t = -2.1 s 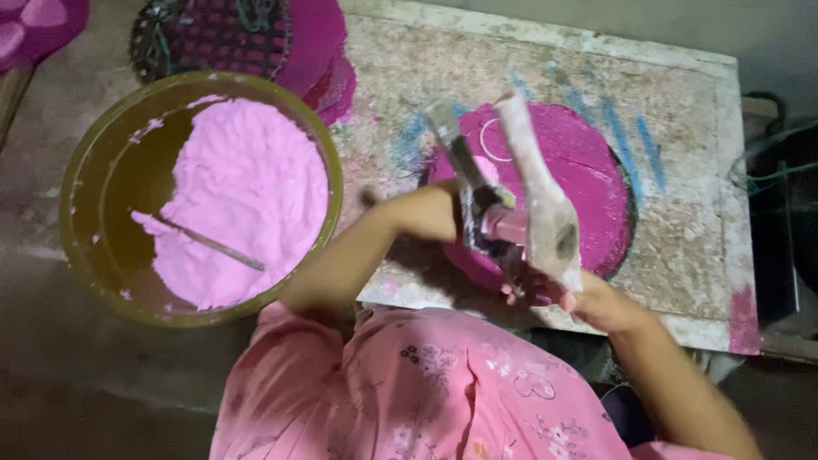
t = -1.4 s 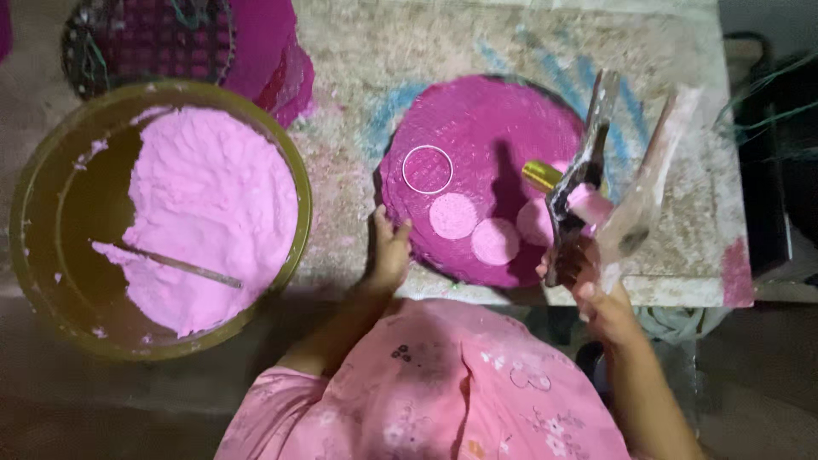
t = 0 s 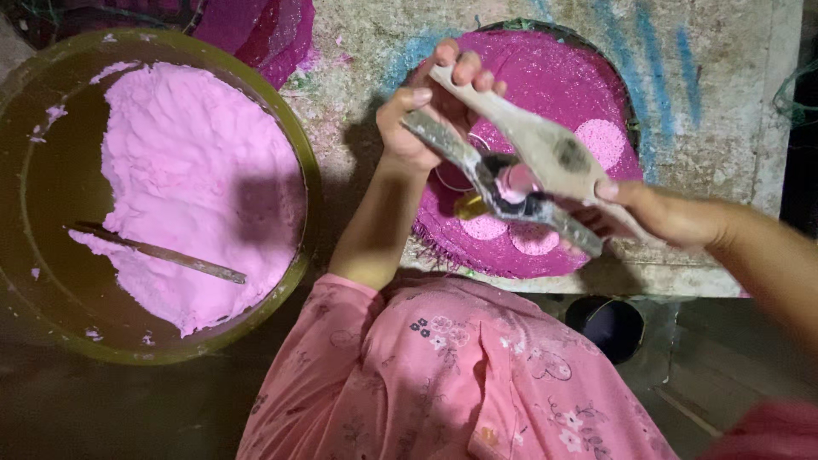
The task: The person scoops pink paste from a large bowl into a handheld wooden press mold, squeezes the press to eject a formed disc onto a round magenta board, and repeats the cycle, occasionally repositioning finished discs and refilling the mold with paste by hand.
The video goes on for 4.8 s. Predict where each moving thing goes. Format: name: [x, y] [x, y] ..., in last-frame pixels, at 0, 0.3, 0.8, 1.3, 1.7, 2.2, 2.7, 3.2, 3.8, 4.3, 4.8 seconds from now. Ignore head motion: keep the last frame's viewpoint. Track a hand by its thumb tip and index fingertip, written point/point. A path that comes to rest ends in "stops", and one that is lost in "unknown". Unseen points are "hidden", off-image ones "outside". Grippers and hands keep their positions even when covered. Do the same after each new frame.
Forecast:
wooden press handle with white plunger: [552, 153] [499, 120] [506, 114] [489, 126] [494, 117] [535, 141] [799, 231] [800, 262] [593, 157] [591, 156] [578, 159]
wooden press base with brass cylinder: [501, 189] [474, 158] [485, 147] [469, 161] [473, 151] [481, 140] [710, 205] [711, 241] [566, 184] [568, 183] [557, 183]
white plastic ring: [460, 162] [460, 162] [460, 162] [460, 162] [460, 162] [460, 162] [490, 174] [546, 184] [537, 177] stops
left hand: [412, 97]/[448, 63] [375, 56]/[388, 47] [386, 41]/[410, 46] [390, 47]/[402, 49] [387, 42]/[405, 36] [447, 103]/[458, 90] [467, 200]/[490, 117] [534, 204]/[553, 139] [468, 59]/[510, 81] [475, 65]/[508, 93] [466, 61]/[503, 88]
right hand: [603, 189]/[563, 216] [543, 147]/[550, 199] [544, 140]/[558, 173] [527, 149]/[532, 190] [535, 141]/[539, 176] [574, 194]/[543, 186] [758, 289]/[698, 241] [756, 323]/[693, 278] [639, 178]/[638, 232] [630, 175]/[637, 206] [616, 173]/[618, 207]

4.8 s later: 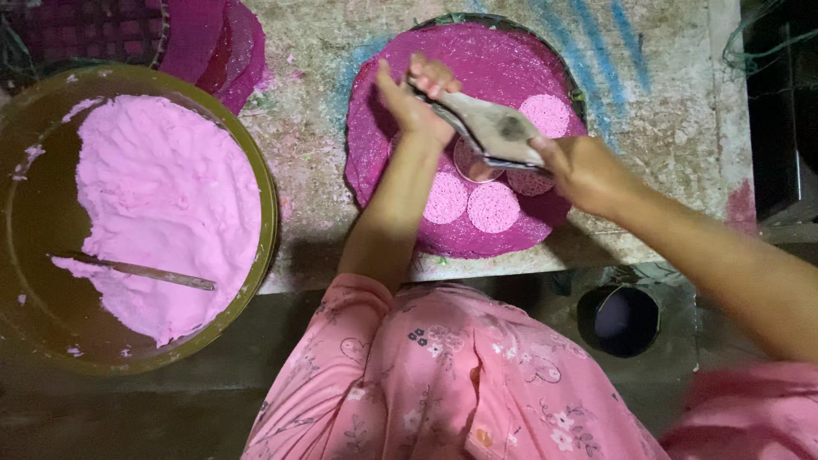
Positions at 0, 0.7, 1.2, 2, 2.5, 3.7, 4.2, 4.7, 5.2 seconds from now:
wooden press handle with white plunger: [498, 128] [513, 108] [578, 92] [685, 168] [421, 389] outside stops
wooden press base with brass cylinder: [483, 153] [491, 129] [543, 102] [636, 176] [391, 316] [15, 302] [16, 300] [84, 290] [101, 275]
white plastic ring: [479, 156] [479, 156] [479, 156] [447, 103] [452, 83] stops
thin metal spatula: [141, 271] [141, 271] [141, 271] [141, 271] [141, 271] [143, 208] [193, 257] [140, 259] [62, 263]
left hand: [378, 49]/[415, 69] [406, 23]/[458, 31] [451, 143]/[447, 96] [464, 147]/[465, 49] [412, 352]/[451, 280] [35, 276]/[16, 275] [38, 281]/[13, 285] [117, 269]/[28, 252] [127, 270]/[105, 252]
right hand: [533, 134]/[550, 171] [551, 117]/[553, 148] [601, 122]/[575, 151] [653, 220]/[616, 227] [478, 345]/[468, 260] [168, 208]/[172, 200] [200, 261]/[200, 253] [131, 236]/[145, 230] [141, 215]/[117, 214]

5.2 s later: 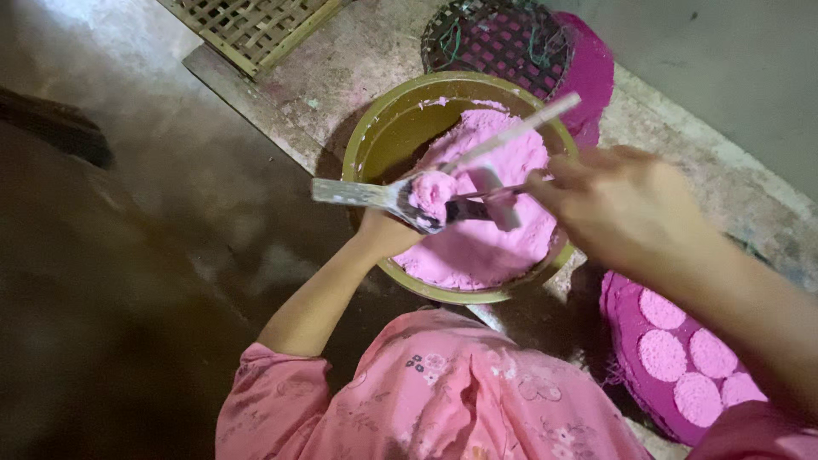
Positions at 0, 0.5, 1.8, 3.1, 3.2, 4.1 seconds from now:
wooden press base with brass cylinder: [422, 202] [426, 211] [416, 195] [381, 153] [391, 166] [444, 142]
thin metal spatula: [488, 193] [480, 211] [457, 185] hidden hidden hidden
left hand: [445, 215]/[436, 192] [445, 221]/[439, 176] [437, 207]/[424, 144] [402, 179]/[405, 153] [404, 197]/[412, 170] [466, 169]/[465, 154]
right hand: [576, 213]/[556, 199] [545, 235]/[529, 214] [492, 206]/[481, 196] [562, 164]/[552, 130] [572, 147]/[559, 109] [472, 158]/[466, 154]

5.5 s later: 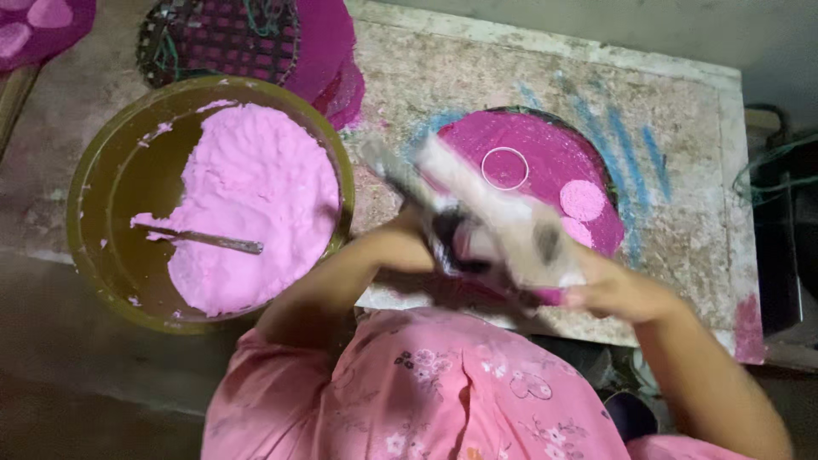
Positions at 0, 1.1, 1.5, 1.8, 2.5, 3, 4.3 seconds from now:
wooden press handle with white plunger: [518, 227] [657, 208] [656, 221] [565, 199] [511, 119] [498, 126] [494, 127]
wooden press base with brass cylinder: [454, 240] [587, 196] [593, 215] [504, 220] [490, 189] [479, 190] [472, 178]
white plastic ring: [505, 169] [505, 169] [483, 205] [480, 196] [471, 170] stops
round magenta mesh mat: [527, 198] [505, 210] [509, 204] stops
round woven tray stacked with magenta mats: [527, 201] [498, 209] [502, 202] stops
left hand: [466, 260]/[476, 231] [452, 245]/[440, 182] [469, 240]/[478, 171] [470, 146]/[502, 135] [439, 112]/[447, 97] [421, 112]/[439, 112] [424, 88]/[445, 83]
right hand: [558, 302]/[537, 213] [606, 291]/[585, 237] [601, 306]/[586, 258] [589, 273]/[529, 269] [558, 189]/[550, 222] [532, 187]/[536, 244] [525, 192]/[528, 214]

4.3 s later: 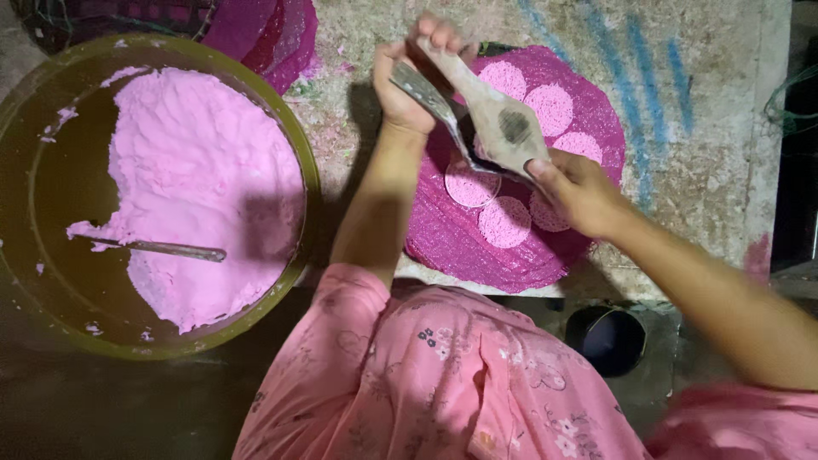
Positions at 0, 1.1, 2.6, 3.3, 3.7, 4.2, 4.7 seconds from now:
wooden press handle with white plunger: [504, 125] [724, 223] [460, 150] [462, 140] [460, 129] [572, 139] [690, 185]
wooden press base with brass cylinder: [470, 151] [648, 209] [445, 179] [452, 166] [449, 153] [527, 139] [643, 188]
white plastic ring: [473, 180] [473, 180] [473, 180] [473, 180] [473, 180] [449, 190] [455, 189]
round woven tray stacked with magenta mats: [505, 166] [498, 174] [505, 185] stops
left hand: [400, 35]/[429, 27] [395, 135]/[390, 101] [335, 94]/[366, 115] [345, 84]/[371, 100] [336, 70]/[367, 88] [452, 201]/[418, 139] [466, 208]/[435, 137]
right hand: [535, 164]/[537, 184] [709, 297]/[649, 277] [496, 169]/[524, 202] [493, 159]/[516, 183] [489, 151]/[506, 164] [595, 208]/[562, 189] [687, 252]/[634, 230]

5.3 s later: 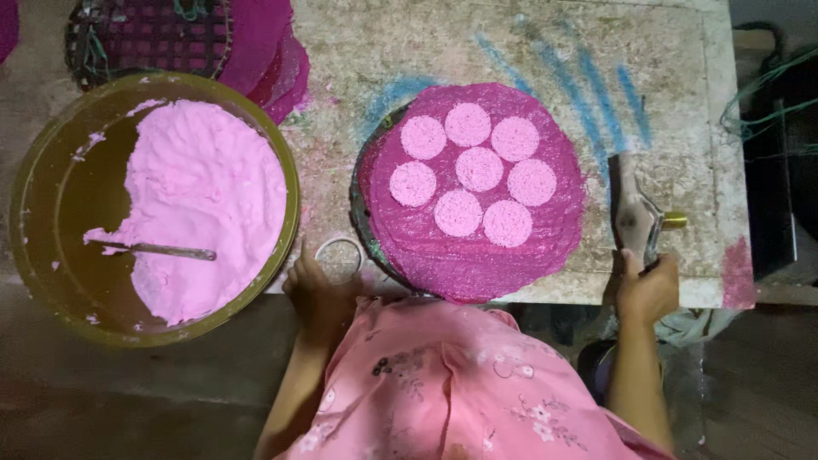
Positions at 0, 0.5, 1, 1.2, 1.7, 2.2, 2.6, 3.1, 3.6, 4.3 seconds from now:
wooden press handle with white plunger: [631, 220] [650, 211] [650, 211] [650, 211] [650, 211] [650, 211] [650, 211] [630, 211] [660, 205] [314, 313]
wooden press base with brass cylinder: [657, 222] [666, 217] [666, 217] [666, 217] [666, 217] [666, 217] [666, 217] [658, 215] [534, 236] [331, 271]
white plastic ring: [339, 258] [341, 239] [341, 239] [341, 239] [341, 239] [341, 239] [341, 239] [337, 244] [402, 198] hidden
round magenta mesh mat: [473, 179] [473, 179] [476, 163] [498, 138] [633, 69] stops
round woven tray stacked with magenta mats: [468, 192] [468, 192] [468, 192] [468, 192] [468, 192] [454, 189] [475, 140] [478, 152] stops
left hand: [366, 273]/[309, 235] [405, 244]/[390, 236] [419, 201]/[410, 205] [455, 136]/[443, 140] [633, 33]/[615, 17] [394, 218]/[366, 208] [416, 178]/[390, 157] [361, 243]/[340, 223] [391, 238]/[387, 231] [298, 311]/[323, 272]
right hand: [624, 243]/[661, 255] [557, 123]/[564, 103] [562, 91]/[569, 90] [624, 69]/[632, 68] outside [536, 249]/[528, 230] [539, 180]/[546, 161] [597, 225]/[658, 205] [632, 235]/[660, 226] [329, 303]/[299, 246]

